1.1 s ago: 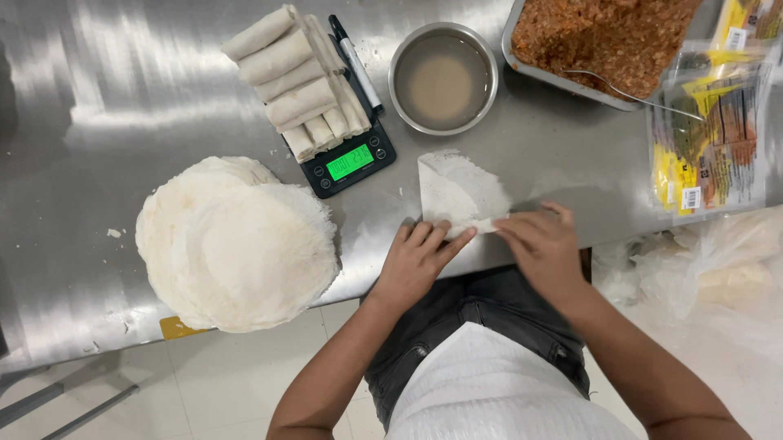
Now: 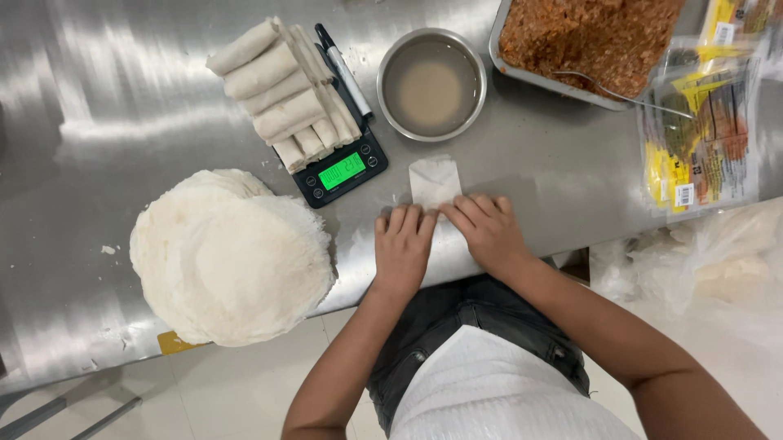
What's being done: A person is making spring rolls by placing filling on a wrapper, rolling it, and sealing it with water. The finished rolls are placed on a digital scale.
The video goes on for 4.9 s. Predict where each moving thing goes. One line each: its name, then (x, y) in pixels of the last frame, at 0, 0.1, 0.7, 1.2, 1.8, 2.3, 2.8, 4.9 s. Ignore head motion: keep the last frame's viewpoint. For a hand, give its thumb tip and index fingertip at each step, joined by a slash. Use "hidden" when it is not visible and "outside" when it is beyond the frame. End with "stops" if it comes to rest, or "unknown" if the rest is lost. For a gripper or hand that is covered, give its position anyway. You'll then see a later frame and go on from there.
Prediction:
white spring roll (wrapper with filling): (436, 193) (438, 211) (439, 213) (438, 212) (442, 215) (435, 204) (434, 191) (275, 87)
left hand: (431, 217)/(434, 212) (427, 237)/(436, 230) (441, 242)/(452, 227) (438, 237)/(450, 221) (443, 233)/(443, 222) (422, 208)/(422, 208) (418, 190)/(420, 189) (448, 234)/(452, 220)
right hand: (451, 216)/(441, 206) (459, 232)/(447, 228) (474, 148)/(447, 136) (467, 179)/(422, 180) (489, 203)/(452, 189) (445, 197)/(443, 201) (443, 175)/(443, 179) unknown

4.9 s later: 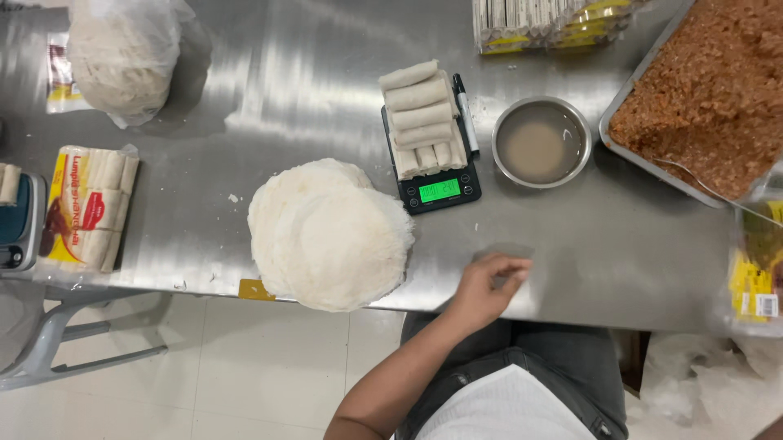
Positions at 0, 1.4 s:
left hand: (525, 272)/(532, 261) (528, 301)/(522, 286)

